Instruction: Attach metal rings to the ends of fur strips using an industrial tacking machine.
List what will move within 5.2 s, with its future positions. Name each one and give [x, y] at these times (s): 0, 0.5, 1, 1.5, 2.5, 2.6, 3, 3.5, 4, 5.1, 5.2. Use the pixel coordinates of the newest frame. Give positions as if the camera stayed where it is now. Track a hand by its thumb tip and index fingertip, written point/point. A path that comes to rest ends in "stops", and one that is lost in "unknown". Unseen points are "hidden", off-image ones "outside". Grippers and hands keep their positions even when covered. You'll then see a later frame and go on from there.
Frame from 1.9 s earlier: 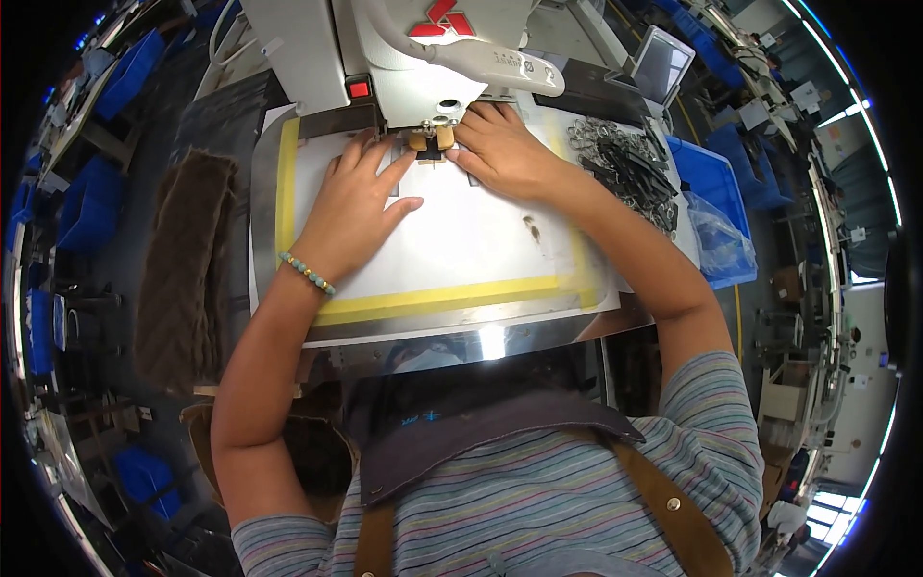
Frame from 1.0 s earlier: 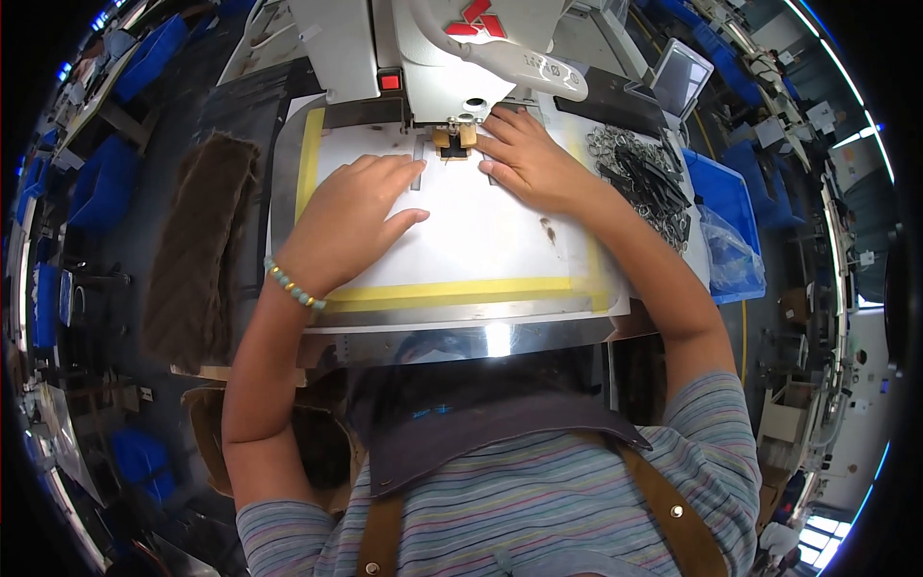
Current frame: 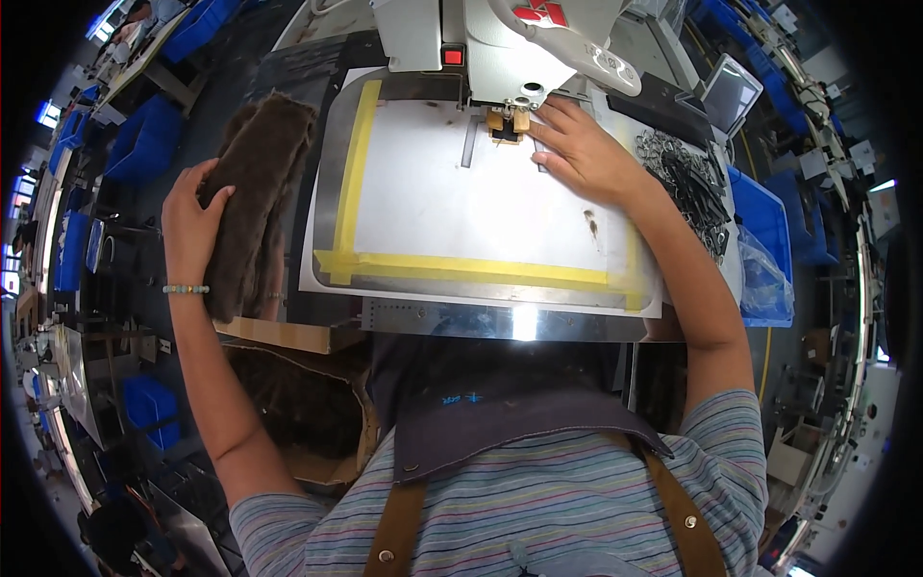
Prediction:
brown fur strip: [257, 199] [262, 202] [270, 198] [261, 203] [459, 269] [460, 268] [479, 256] [500, 248] stops
left hand: [226, 186]/[215, 162] [234, 187]/[224, 171] [242, 181]/[230, 167] [226, 177]/[218, 174] [414, 233]/[420, 207] [418, 230]/[423, 211] [443, 216]/[455, 203] [463, 174]/[469, 169] [470, 155]/[473, 146] stops
right hand: [538, 153]/[527, 126] [539, 152]/[524, 128] [544, 151]/[527, 130] [566, 142]/[556, 126] [503, 204]/[493, 186] [488, 197]/[483, 182] [527, 194]/[530, 189] [540, 156]/[539, 151] stops

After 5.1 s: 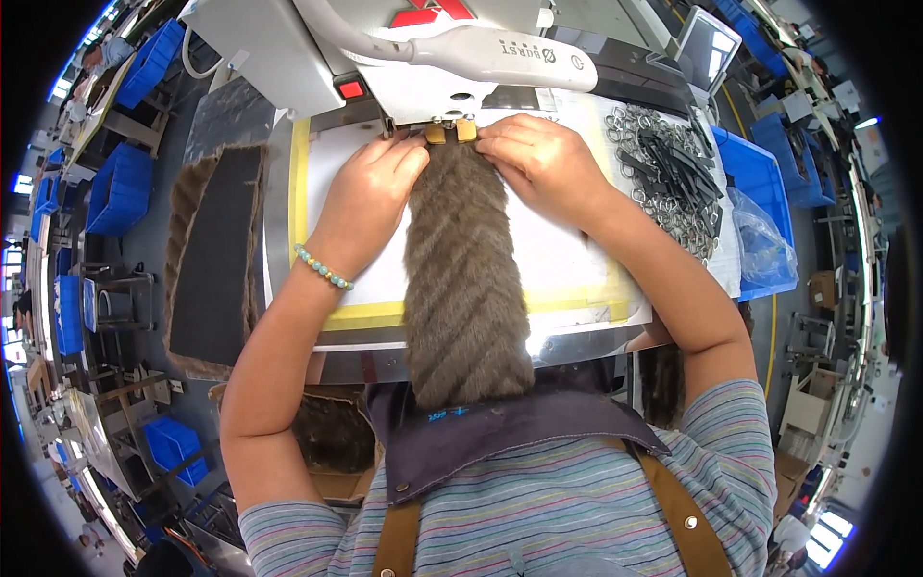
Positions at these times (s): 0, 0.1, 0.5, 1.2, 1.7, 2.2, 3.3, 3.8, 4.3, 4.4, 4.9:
metal ring with black tab: hidden hidden hidden hidden hidden [622, 156] [649, 214] [468, 195] [454, 167] [451, 168] [461, 173]
left hand: [411, 171]/[418, 156] [410, 173]/[419, 157] [405, 183]/[416, 169] [408, 178]/[415, 164] [417, 178]/[423, 158] [422, 186]/[428, 170] [459, 205]/[466, 185] [454, 181]/[474, 191] [445, 175]/[461, 170] [442, 178]/[459, 172] [451, 183]/[466, 175]
right hand: [492, 159]/[487, 151] [493, 160]/[486, 150] [496, 161]/[489, 149] [499, 162]/[491, 153] [679, 115]/[675, 98] [631, 163]/[626, 146] [624, 211]/[621, 198] [496, 207]/[490, 199] [593, 236]/[593, 219] [606, 244]/[607, 235] [724, 303]/[717, 285]

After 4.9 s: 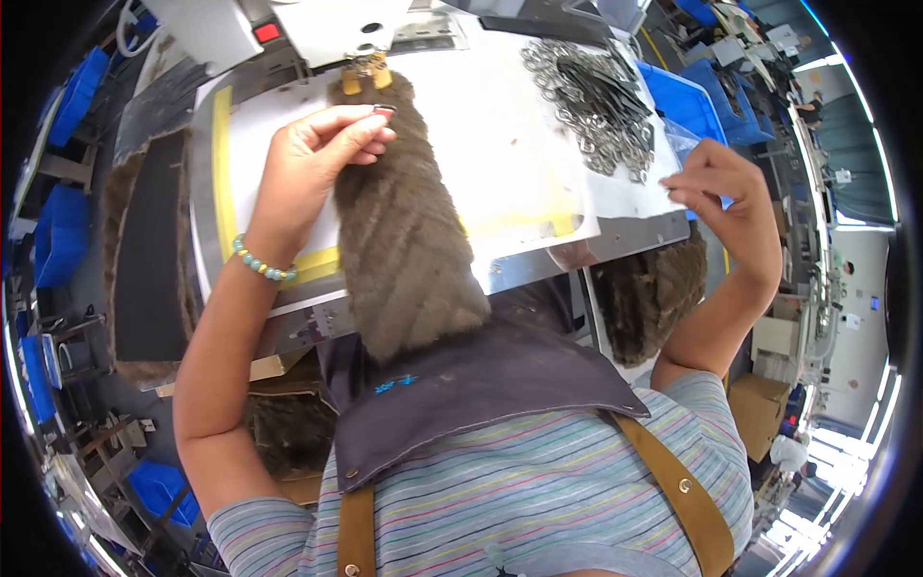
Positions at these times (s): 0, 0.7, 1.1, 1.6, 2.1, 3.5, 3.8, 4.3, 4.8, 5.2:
metal ring with black tab: [381, 114] [371, 120] [382, 106] stops
left hand: [372, 124]/[386, 117] [364, 122]/[378, 116] [381, 139]/[380, 123] [372, 149]/[370, 123] stops
right hand: [672, 205]/[661, 188] [399, 153]/[388, 143] [409, 121]/[401, 113] [395, 115]/[391, 106] [394, 125]/[383, 110] [386, 102]/[383, 93] [390, 120]/[384, 109] [388, 118]/[381, 107] [384, 97]/[384, 88] [388, 112]/[378, 96]

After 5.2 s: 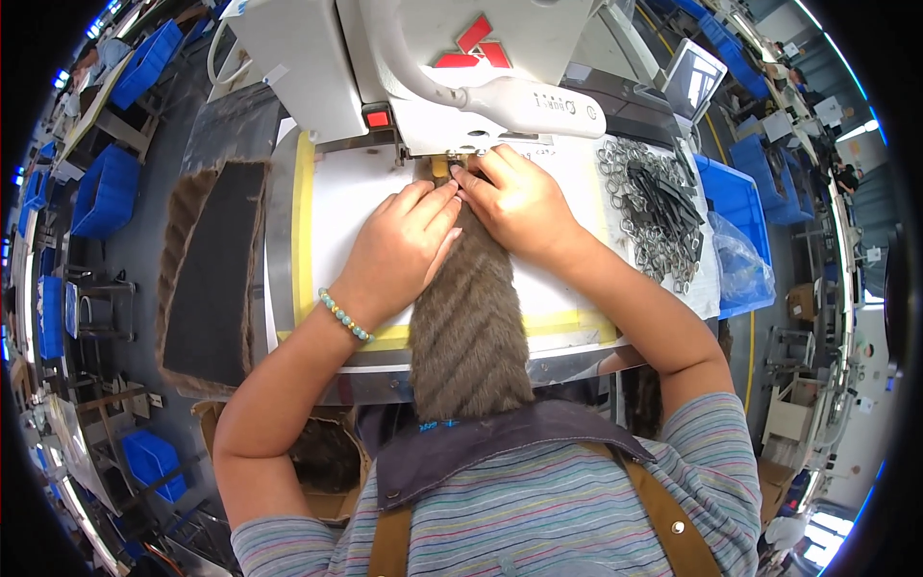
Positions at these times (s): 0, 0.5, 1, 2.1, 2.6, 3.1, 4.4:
right hand: [467, 193]/[460, 176] [474, 191]/[458, 168] [477, 202]/[454, 170] [476, 200]/[463, 171] [478, 204]/[462, 176] [482, 203]/[462, 176] [492, 197]/[479, 180]

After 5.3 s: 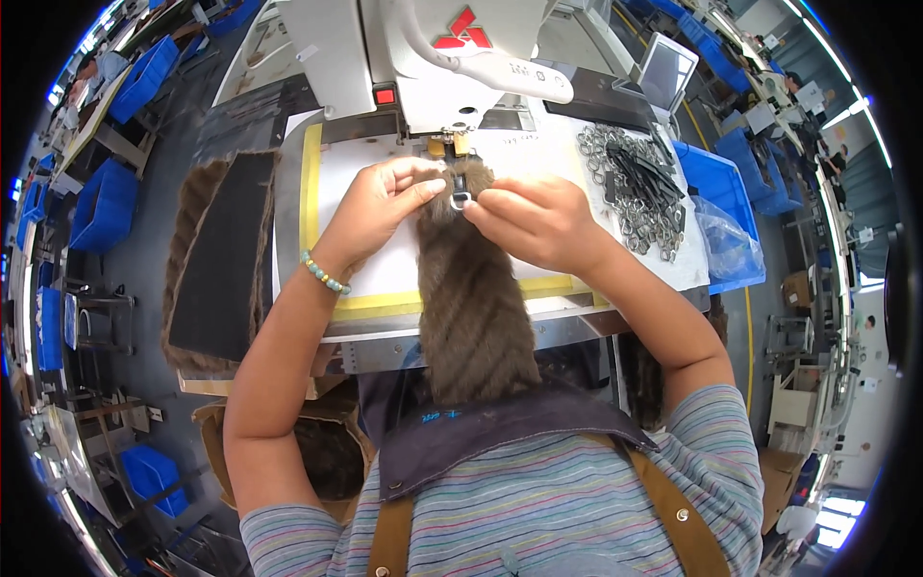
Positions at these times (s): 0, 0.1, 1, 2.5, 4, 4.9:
brown fur strip: [473, 281] [471, 281] [474, 302] [732, 388] [686, 350] [674, 356]
left hand: [437, 185]/[442, 173] [435, 185]/[441, 172] [424, 211]/[434, 200] [416, 197]/[438, 173] [423, 210]/[449, 195] [236, 208]/[217, 185]
right hand: [488, 215]/[482, 209] [490, 206]/[491, 193] [475, 271]/[457, 273] [794, 359]/[793, 352] [677, 362]/[683, 350] [672, 348]/[688, 323]

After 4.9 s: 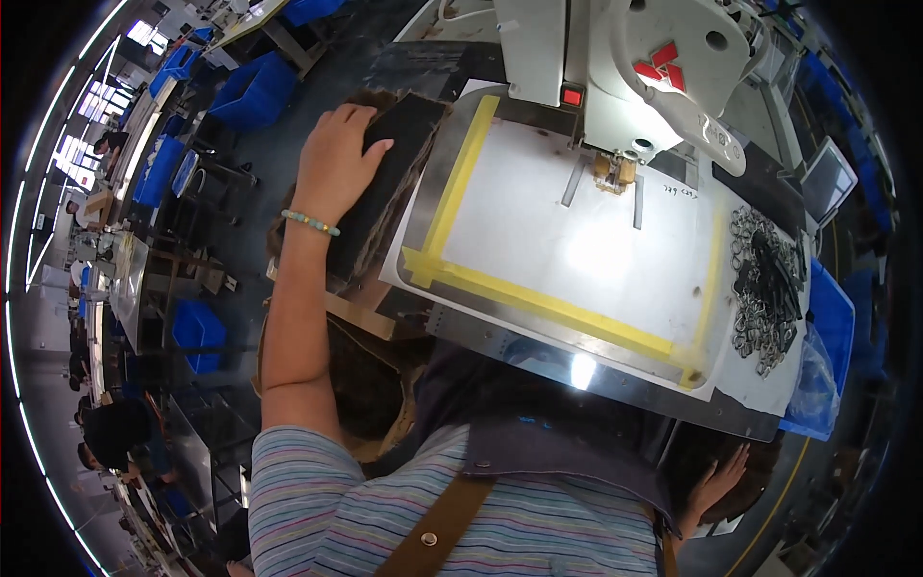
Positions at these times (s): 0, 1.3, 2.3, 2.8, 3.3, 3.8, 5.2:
brown fur strip: [717, 469] [689, 472] stops
brown fur strip: [368, 188] [510, 290] [504, 284] stops
left hand: [390, 140]/[378, 113] [552, 271]/[555, 249] [593, 248]/[598, 238] [587, 253]/[596, 240] stops
right hand: [719, 460]/[745, 444] [795, 269]/[796, 256] [735, 189]/[737, 181] [733, 188]/[737, 182] [736, 187]/[739, 180] [738, 187]/[739, 182] [747, 195]/[744, 190]

